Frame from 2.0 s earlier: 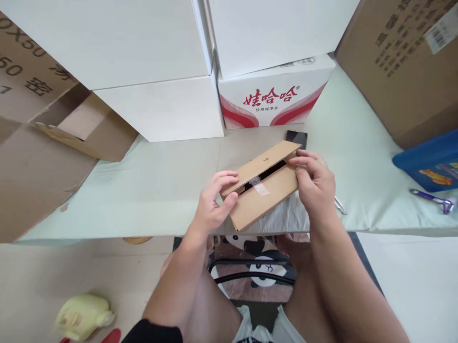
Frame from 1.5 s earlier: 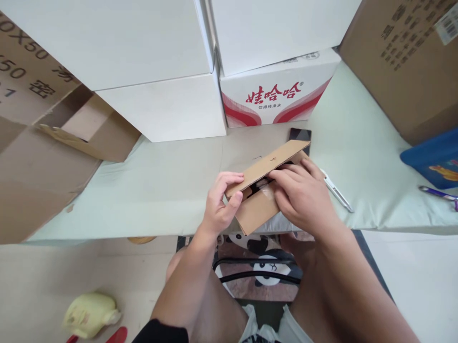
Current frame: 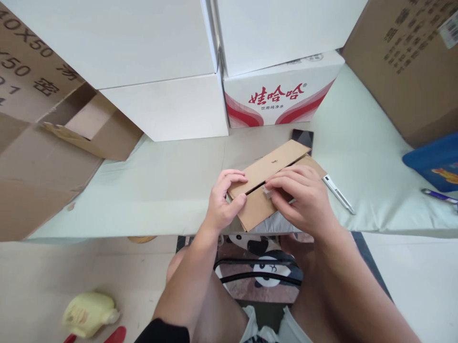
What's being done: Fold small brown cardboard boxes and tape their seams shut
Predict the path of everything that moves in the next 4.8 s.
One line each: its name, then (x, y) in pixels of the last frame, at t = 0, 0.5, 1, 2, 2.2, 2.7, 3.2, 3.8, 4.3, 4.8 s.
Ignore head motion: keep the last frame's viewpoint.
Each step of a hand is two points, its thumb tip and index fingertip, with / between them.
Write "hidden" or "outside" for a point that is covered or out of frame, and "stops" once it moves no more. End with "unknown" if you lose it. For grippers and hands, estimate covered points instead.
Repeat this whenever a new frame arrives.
small brown cardboard box: (268, 183) (268, 183) (268, 183) (270, 184) (270, 184) (271, 186) (278, 184) stops
white utility knife: (338, 193) (338, 193) (338, 193) (338, 193) (338, 193) (338, 193) (338, 193) (328, 185) (323, 182) (360, 161)
left hand: (246, 193)/(246, 183) (246, 193)/(246, 184) (245, 194)/(246, 184) (239, 193)/(246, 190) (239, 193)/(247, 190) (240, 192)/(247, 189) stops
right hand: (272, 187)/(267, 190) (272, 186)/(267, 189) (271, 186)/(266, 190) (276, 184)/(271, 182) (272, 186)/(268, 188) (270, 185)/(261, 181) (332, 166)/(341, 161) (308, 182)/(323, 173) (316, 180)/(318, 176) (362, 151)/(357, 150)

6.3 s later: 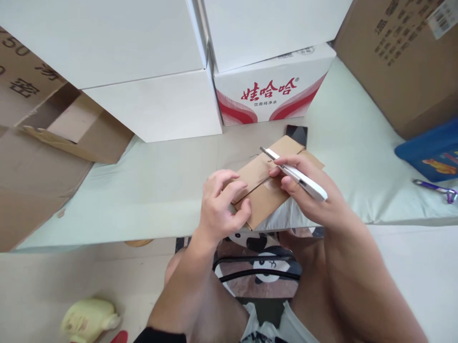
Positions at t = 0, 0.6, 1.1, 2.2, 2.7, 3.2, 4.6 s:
white utility knife: (297, 176) (321, 177) (324, 182) (320, 184) (319, 184) (321, 183) (338, 165)
left hand: (245, 199)/(247, 188) (258, 199)/(263, 180) (257, 201)/(269, 183) stops
right hand: (278, 179)/(272, 167) (301, 167)/(285, 165) (288, 175)/(284, 171) (278, 177)/(280, 180) (279, 178)/(281, 180) (281, 176)/(281, 179) (312, 152)/(319, 153)

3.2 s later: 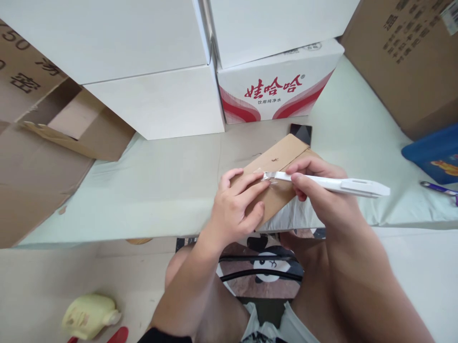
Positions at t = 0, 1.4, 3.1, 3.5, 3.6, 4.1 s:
small brown cardboard box: (277, 183) (278, 179) (271, 177) (259, 180) (258, 181) (252, 184)
white utility knife: (331, 184) (345, 165) hidden hidden hidden (303, 156)
left hand: (261, 201)/(272, 184) (261, 201)/(270, 184) (240, 193)/(249, 182) (216, 180)/(221, 167) (216, 180)/(222, 168) (197, 173)/(208, 160)
right hand: (286, 176)/(286, 179) (316, 152)/(324, 153) unknown

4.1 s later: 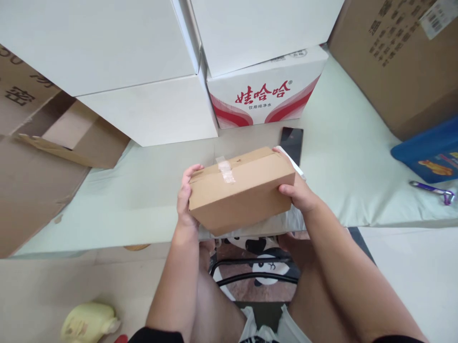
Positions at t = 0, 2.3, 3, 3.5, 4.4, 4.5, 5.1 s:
small brown cardboard box: (241, 191) (251, 168) (246, 165) (252, 164) (256, 161) (256, 154) (258, 150)
right hand: (279, 187)/(270, 149) (275, 175)/(270, 167) (276, 166)/(276, 169) (282, 162)/(280, 157) (288, 158)/(285, 164) (290, 160)/(290, 171) (292, 161)/(287, 162)

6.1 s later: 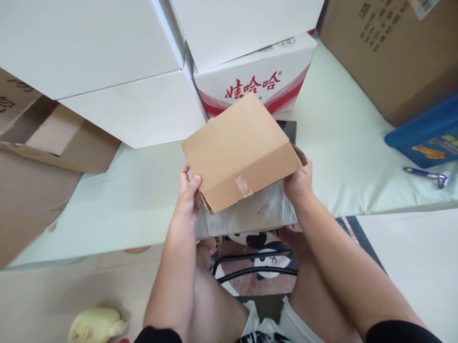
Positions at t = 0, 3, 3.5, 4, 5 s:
small brown cardboard box: (242, 152) (234, 160) (231, 160) (224, 159) (250, 190)
left hand: (200, 176)/(192, 167) (189, 167)/(200, 167) unknown
right hand: (283, 158)/(277, 148) (273, 161)/(273, 152) (278, 157)/(272, 152) (282, 163)/(265, 157) (317, 166)/(281, 166)

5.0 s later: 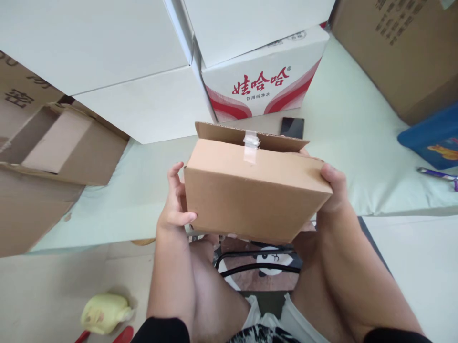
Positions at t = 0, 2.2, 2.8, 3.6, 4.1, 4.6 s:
small brown cardboard box: (256, 186) (237, 187) (247, 161) outside (418, 45) hidden
right hand: (326, 162)/(287, 162) (269, 186)/(254, 166) (292, 162)/(285, 143) (387, 125)/(381, 107) (351, 130)/(359, 118) unknown

